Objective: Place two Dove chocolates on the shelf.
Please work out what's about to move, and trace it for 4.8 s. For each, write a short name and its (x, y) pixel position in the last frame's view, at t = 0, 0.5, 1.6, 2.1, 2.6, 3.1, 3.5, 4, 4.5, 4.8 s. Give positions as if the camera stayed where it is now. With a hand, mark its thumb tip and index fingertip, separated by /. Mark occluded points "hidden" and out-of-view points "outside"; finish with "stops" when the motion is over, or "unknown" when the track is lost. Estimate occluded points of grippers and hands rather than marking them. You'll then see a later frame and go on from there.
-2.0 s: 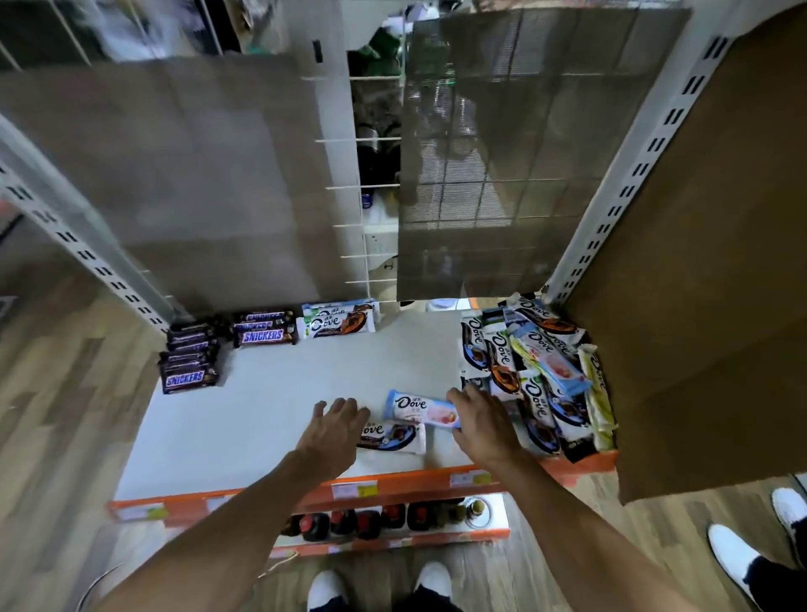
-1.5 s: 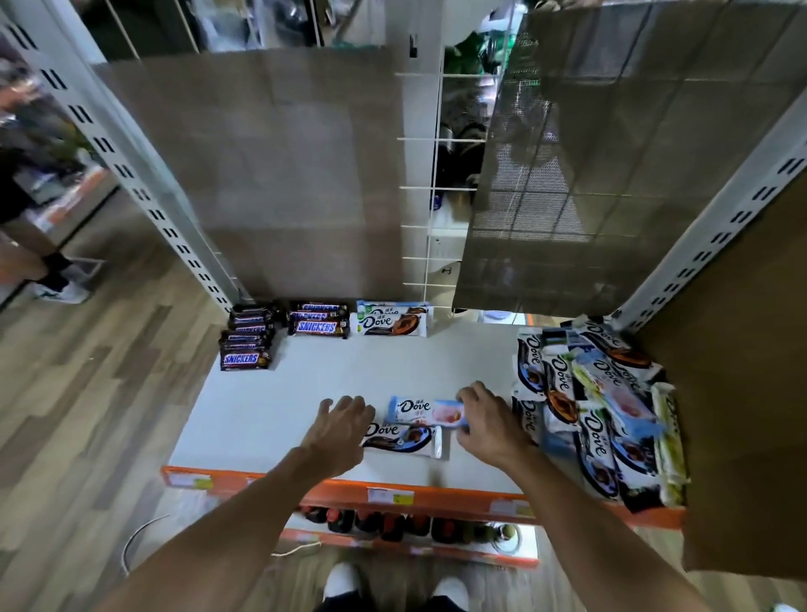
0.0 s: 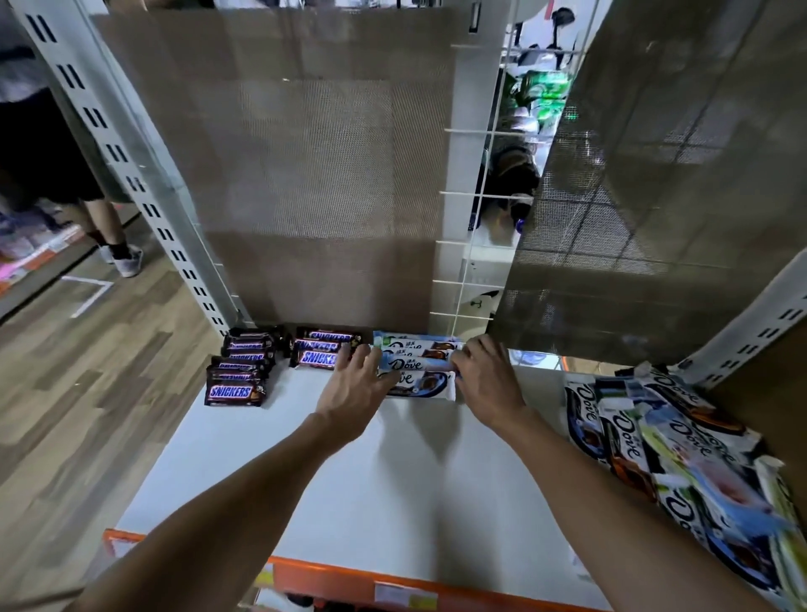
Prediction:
left hand: (357, 402)/(386, 374) (369, 393)/(391, 367) (384, 394)/(372, 360) (387, 398)/(382, 362) (390, 378)/(383, 347) (390, 394)/(388, 357) (453, 442)/(458, 387) (540, 536)/(555, 470) (580, 547)/(597, 483) (610, 519)/(650, 465)
right hand: (466, 380)/(459, 367) (465, 368)/(453, 363) (456, 375)/(452, 357) (455, 376)/(454, 354) (456, 369)/(455, 351) (474, 406)/(471, 368) (526, 461)/(533, 418) outside/(685, 566) outside/(729, 593) outside/(723, 600)

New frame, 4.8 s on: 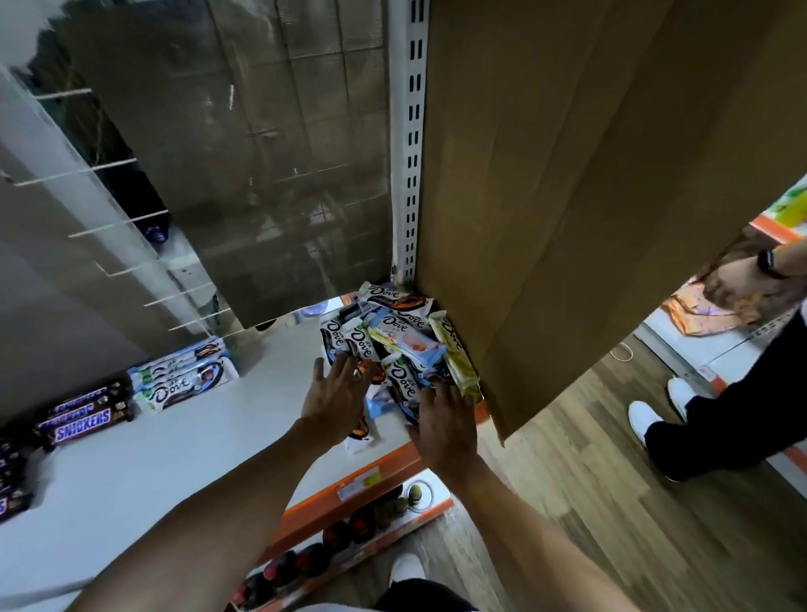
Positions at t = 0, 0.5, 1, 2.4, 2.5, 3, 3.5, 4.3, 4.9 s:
white and brown Dove chocolate bar: (364, 351) (364, 348) (372, 359) (372, 403) (353, 411) (247, 477) (232, 493) (223, 494) (216, 434)
white and blue Dove chocolate bar: (403, 385) (403, 384) (411, 383) (409, 405) (392, 409) (311, 433) (270, 448) (254, 443) (204, 408)
left hand: (361, 407)/(373, 358) (339, 420)/(366, 360) (364, 382)/(393, 341) (342, 435)/(350, 396) (319, 440)/(326, 407) (220, 493)/(221, 485) (174, 553)/(183, 514) (159, 546)/(169, 501) (160, 480)/(169, 451)
right hand: (415, 434)/(428, 413) (419, 429)/(432, 412) (419, 427)/(434, 399) (406, 450)/(428, 439) (391, 457)/(413, 437) (335, 448)/(336, 418) (298, 458)/(302, 437) (291, 446)/(285, 421) (249, 406)/(229, 386)

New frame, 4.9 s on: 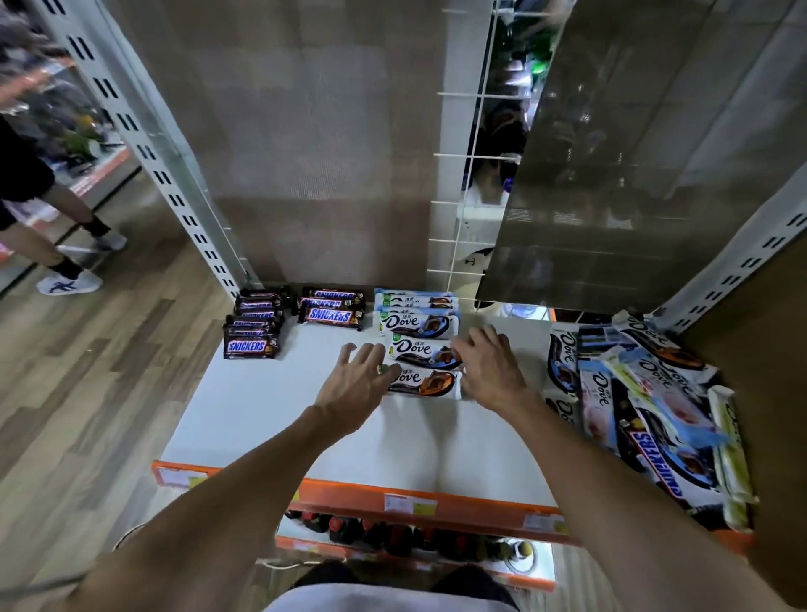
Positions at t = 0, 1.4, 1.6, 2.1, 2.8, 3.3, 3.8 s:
white and brown Dove chocolate bar: (421, 381) (419, 338) stops
white and blue Dove chocolate bar: (424, 352) (420, 322) stops
left hand: (368, 395)/(386, 374) (371, 363)/(382, 336) (385, 379)/(399, 337) (484, 444)/(510, 387) (630, 482)/(661, 423) (591, 435)/(598, 385) (577, 418)/(579, 386)
right hand: (463, 373)/(454, 345) (473, 357)/(467, 322) (468, 384)/(471, 343) (549, 459)/(561, 405) (694, 496)/(721, 456) (675, 455)/(688, 422) (679, 455)/(697, 423)

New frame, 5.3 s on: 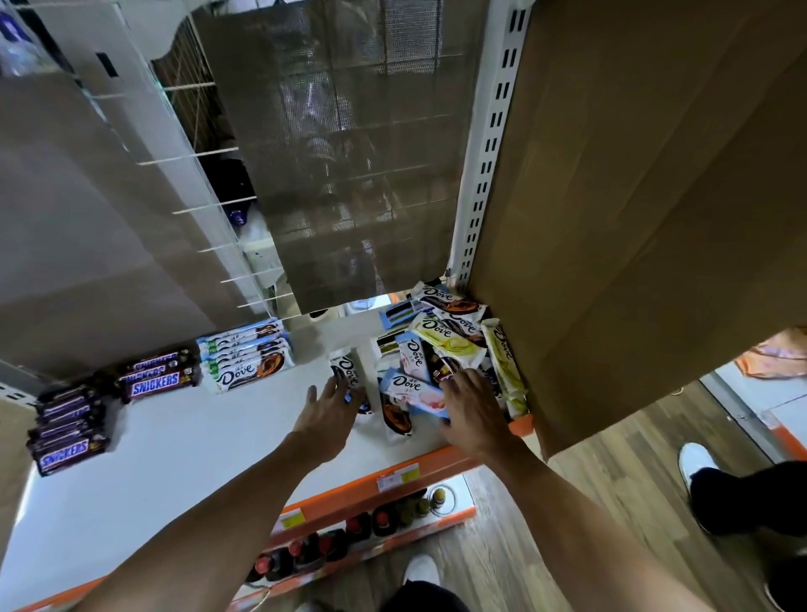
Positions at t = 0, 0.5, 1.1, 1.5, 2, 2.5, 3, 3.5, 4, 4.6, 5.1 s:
white and blue Dove chocolate bar: (349, 382) (350, 383) (346, 424) (336, 427) (310, 434) (273, 419) (263, 396) (262, 381) (261, 380) (253, 381) (253, 381)
light blue and pink Dove chocolate bar: (417, 394) (412, 389) (399, 391) (392, 393) (350, 392) (275, 394) (253, 376) (253, 366) stops
left hand: (316, 462)/(338, 417) (334, 409)/(364, 371) (331, 468)/(335, 421) (281, 460)/(305, 426) (257, 468)/(278, 419) (226, 445)/(240, 414) (217, 434)/(230, 394) (215, 430)/(227, 388) (221, 424)/(228, 393) (281, 422)/(276, 370) (360, 423)/(362, 366)
right hand: (445, 431)/(449, 401) (439, 423)/(439, 393) (426, 412)/(417, 376) (418, 412)/(411, 375) (385, 409)/(379, 378) (320, 396)/(308, 382) (297, 375)/(285, 369) (302, 364)/(282, 362) (298, 365)/(287, 354) (329, 396)/(322, 349) (403, 420)/(410, 366)

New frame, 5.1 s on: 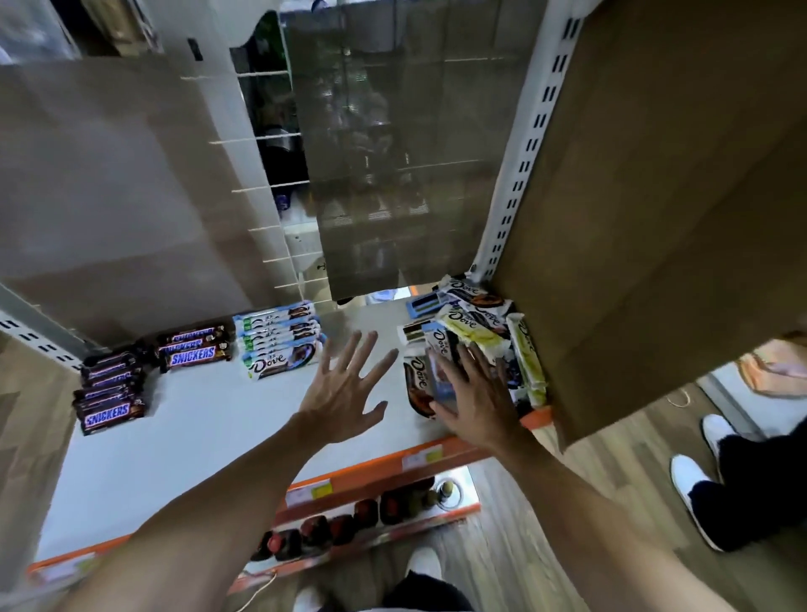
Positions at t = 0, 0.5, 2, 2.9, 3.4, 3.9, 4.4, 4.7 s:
yellow Dove chocolate bar: hidden hidden (467, 356) (407, 404) (384, 417) (336, 427) (309, 419) (296, 401)
yellow Dove chocolate bar: (473, 328) (473, 328) (499, 347) (449, 369) (415, 384) (369, 394) (321, 394) (295, 380)
left hand: (390, 402)/(394, 348) (447, 404)/(452, 357) (434, 369)/(462, 339) (379, 438)/(388, 399) (340, 466)/(343, 423) (291, 474)/(302, 419) (258, 445)/(275, 410) (252, 423)/(264, 397)
right hand: (431, 401)/(439, 351) (504, 398)/(517, 360) (507, 387)/(523, 350) (474, 404)/(479, 375) (446, 411)/(445, 382) (415, 401)/(405, 393) (351, 382)/(351, 375) (321, 371)/(325, 359)

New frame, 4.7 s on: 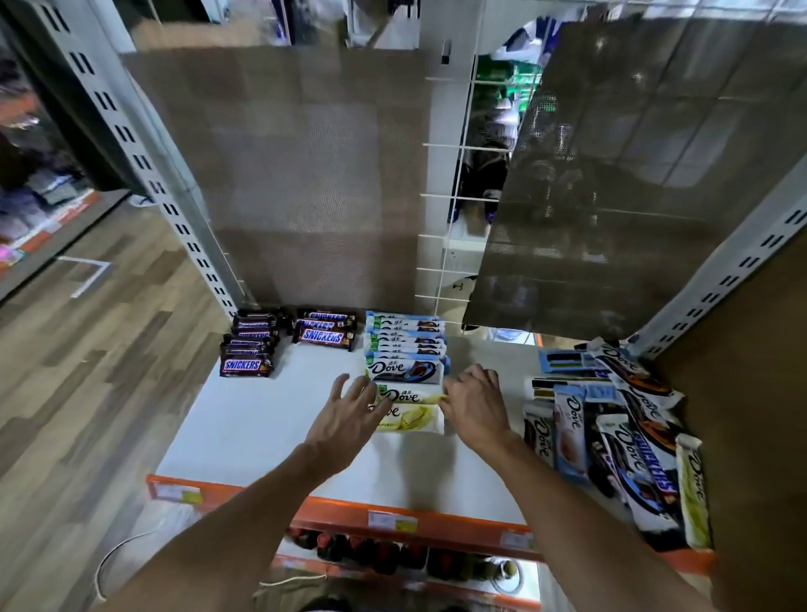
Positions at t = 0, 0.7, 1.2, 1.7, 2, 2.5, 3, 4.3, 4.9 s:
yellow Dove chocolate bar: (406, 418) (408, 390) (411, 382) stops
yellow Dove chocolate bar: (410, 395) (408, 374) (411, 368) stops
white and brown Dove chocolate bar: (540, 438) (540, 438) (540, 438) (540, 438) (540, 438) (540, 438) (540, 438) (522, 472) (465, 473)
white and blue Dove chocolate bar: (633, 471) (633, 471) (633, 471) (633, 471) (633, 471) (633, 471) (633, 471) (605, 466) (515, 459)
left hand: (358, 423)/(379, 403) (359, 409)/(380, 376) (366, 401)/(381, 373) (399, 415)/(406, 364) (428, 441)/(437, 384) (517, 493)/(542, 435) (545, 511)/(567, 459) (458, 482)/(490, 453) (402, 474)/(441, 453)
right hand: (439, 397)/(446, 385) (447, 384)/(445, 376) (439, 379)/(449, 355) (449, 416)/(463, 363) (479, 447)/(498, 393) (578, 518)/(615, 463) (641, 534)/(670, 491) (636, 533)/(650, 506) (554, 503)/(552, 470)

